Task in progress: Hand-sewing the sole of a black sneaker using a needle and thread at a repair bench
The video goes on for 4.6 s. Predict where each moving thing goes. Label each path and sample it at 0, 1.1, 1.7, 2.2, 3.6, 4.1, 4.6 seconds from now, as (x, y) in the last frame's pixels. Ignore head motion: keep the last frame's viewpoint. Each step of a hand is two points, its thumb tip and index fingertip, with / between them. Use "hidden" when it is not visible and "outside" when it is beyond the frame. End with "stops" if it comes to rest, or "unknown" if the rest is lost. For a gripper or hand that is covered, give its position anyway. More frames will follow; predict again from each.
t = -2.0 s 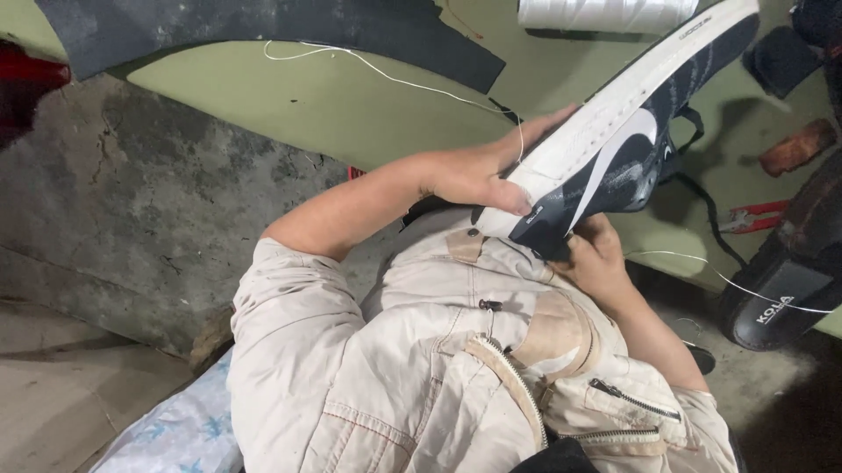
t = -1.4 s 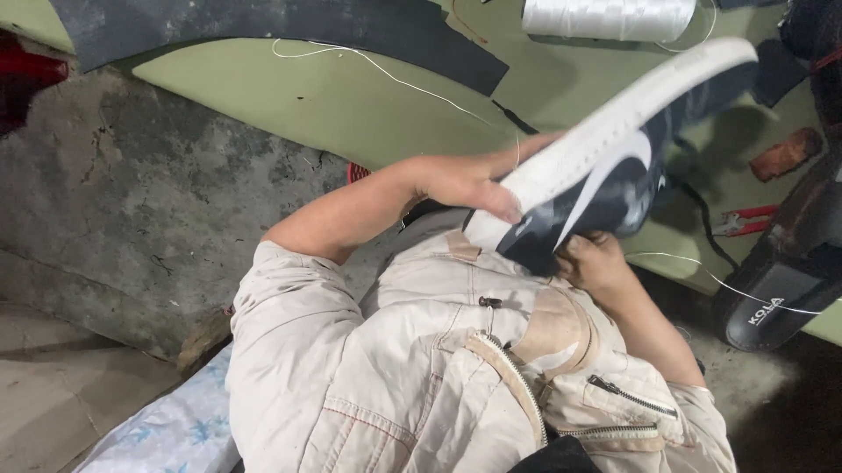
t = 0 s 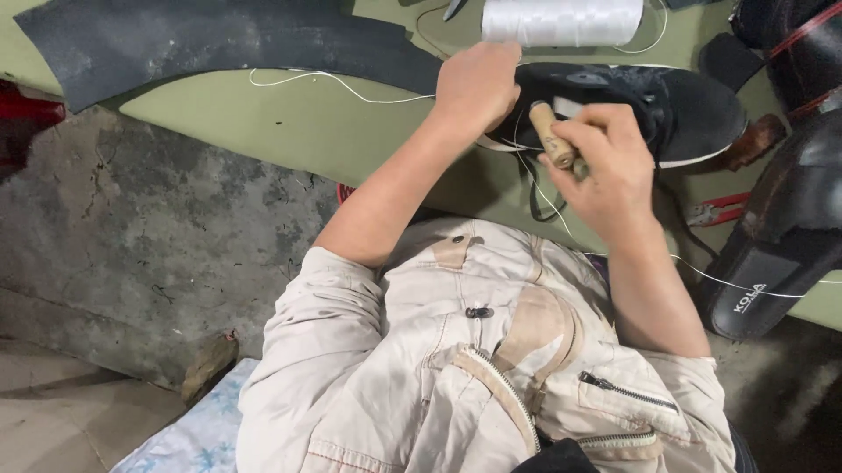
wooden-handled sewing awl: (549, 131) (560, 136) (552, 154) (577, 118) (593, 138) (582, 137) (572, 144)
white sewing thread: (533, 177) (526, 172) (529, 155) (535, 171) (546, 169) (543, 173) (550, 168)
left hand: (492, 91)/(497, 82) (498, 78)/(500, 83) (505, 90)/(503, 74) (490, 77)/(498, 76) (491, 85)/(489, 79) (486, 73)/(487, 81) (492, 74)/(488, 80)
right hand: (550, 149)/(558, 132) (538, 127)/(554, 120) (539, 149)/(544, 133) (554, 100)/(571, 107) (580, 148)/(583, 131) (579, 145)/(581, 122) (554, 144)/(559, 127)

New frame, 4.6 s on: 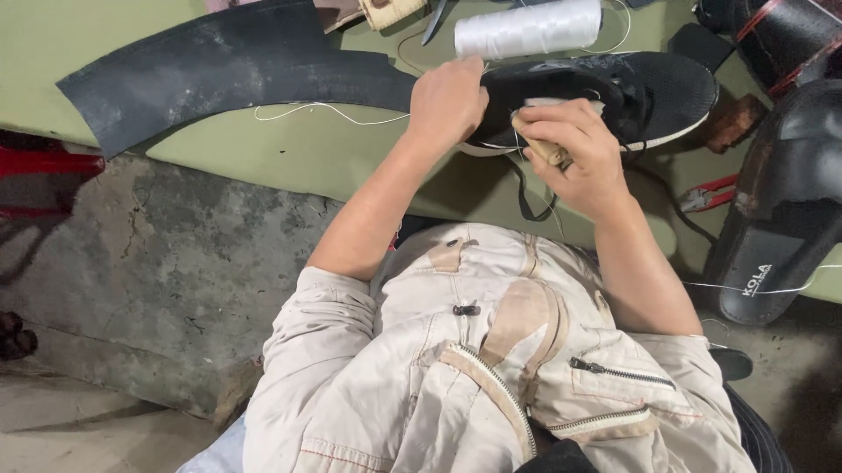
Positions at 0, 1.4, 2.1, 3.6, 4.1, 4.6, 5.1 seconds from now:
black sneaker with white sole: (595, 100) (592, 98) (578, 89) (516, 84) (545, 95) (558, 112) (561, 121)
wooden-handled sewing awl: (539, 141) (555, 107) (485, 177) (543, 171) (519, 184) (534, 161) (529, 156)
white sewing thread: (521, 164) (520, 155) (510, 158) (500, 153) (492, 177) (484, 188) (481, 182)
left hand: (469, 88)/(465, 93) (471, 95)/(466, 95) (484, 131)/(459, 114) (452, 132)/(451, 96) (470, 144)/(475, 114) (476, 136)/(480, 115) (476, 144)/(473, 112)
right hand: (524, 142)/(524, 126) (550, 103)/(551, 93) (489, 205)/(481, 215) (572, 173)/(563, 181) (513, 193)/(523, 174) (533, 173)/(554, 148) (530, 166)/(540, 152)

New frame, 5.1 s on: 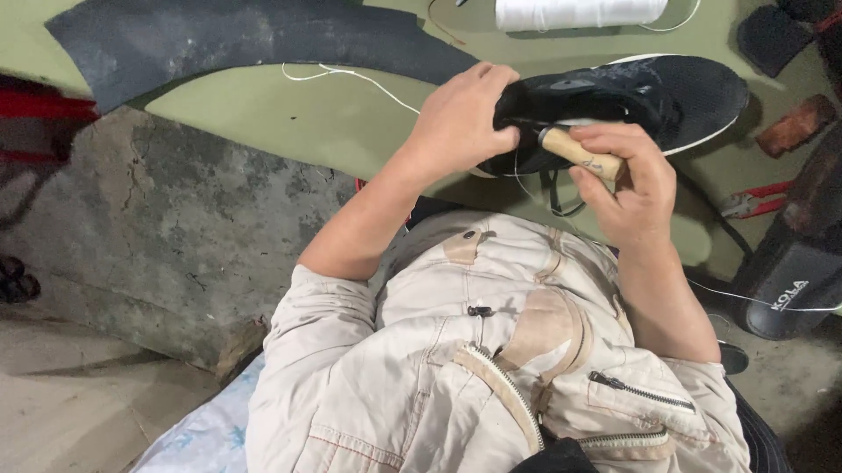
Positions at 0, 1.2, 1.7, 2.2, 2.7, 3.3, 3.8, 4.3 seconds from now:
wooden-handled sewing awl: (575, 151) (579, 130) (590, 89) (563, 64) (551, 160) (580, 152) (573, 160) (559, 195)
white sewing thread: (520, 177) (536, 162) (536, 162) (536, 162) (537, 166) (537, 169) (550, 175) (542, 155)
left hand: (512, 129)/(511, 90) (482, 90)/(487, 93) (491, 96)/(488, 91) (491, 97)/(485, 85) (484, 90)/(487, 89) (485, 100)/(493, 104) stops
right hand: (575, 162)/(589, 148) (575, 147)/(586, 118) (598, 88)/(615, 60) (560, 49)/(567, 42) (544, 169)/(536, 138) (595, 169)/(596, 146) (586, 175)/(574, 148) (563, 229)/(560, 202)

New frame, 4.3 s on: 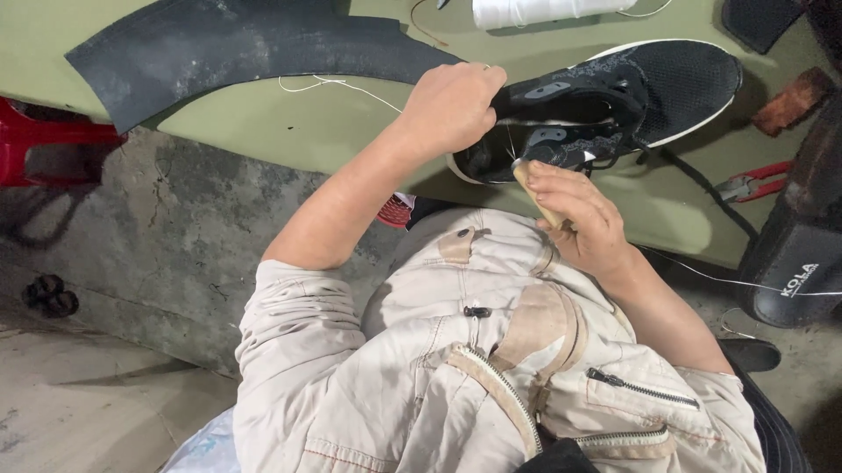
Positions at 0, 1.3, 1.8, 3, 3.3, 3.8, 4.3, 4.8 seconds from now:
black sneaker with white sole: (597, 110) (608, 80) (582, 77) (580, 102) (573, 105) (590, 115) (618, 132) (600, 137)
wooden-handled sewing awl: (535, 189) (500, 202) (495, 189) (636, 152) (653, 70) (674, 61) (767, 96) (727, 180)
white sewing thread: (513, 151) (529, 184) (529, 178) (512, 176) stops
left hand: (472, 106)/(472, 105) (486, 119)/(481, 116) (475, 119)/(473, 117) (462, 86)/(481, 100) (459, 90)/(470, 95) (495, 128)/(485, 100) (522, 120)/(516, 81) (511, 147)/(502, 94)
right hand: (541, 223)/(537, 197) (504, 228)/(493, 228) (501, 213)/(493, 218) (643, 191)/(631, 181) (582, 126)/(612, 84) (651, 88)/(664, 99) (704, 117)/(732, 107) (726, 204)/(734, 176)

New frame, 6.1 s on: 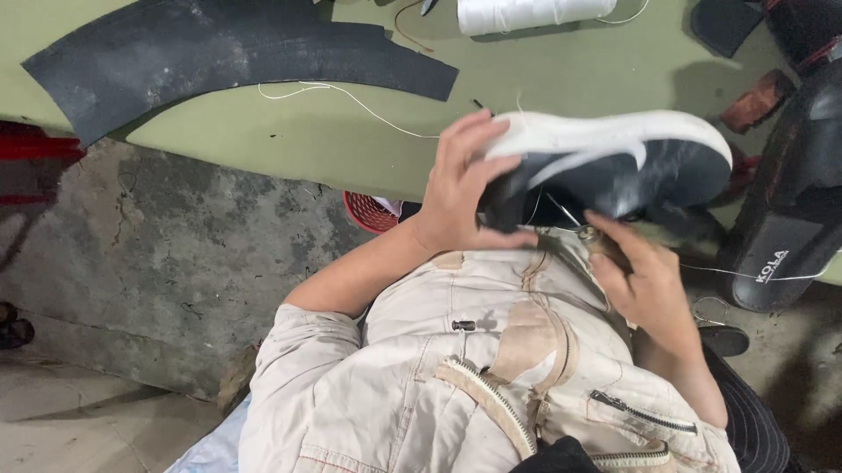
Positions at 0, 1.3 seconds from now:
black sneaker with white sole: (605, 168) (602, 110)
wooden-handled sewing awl: (599, 240) (617, 113)
left hand: (542, 235)/(518, 158) (567, 187)/(550, 117)
right hand: (597, 257)/(600, 223) (596, 102)/(637, 109)

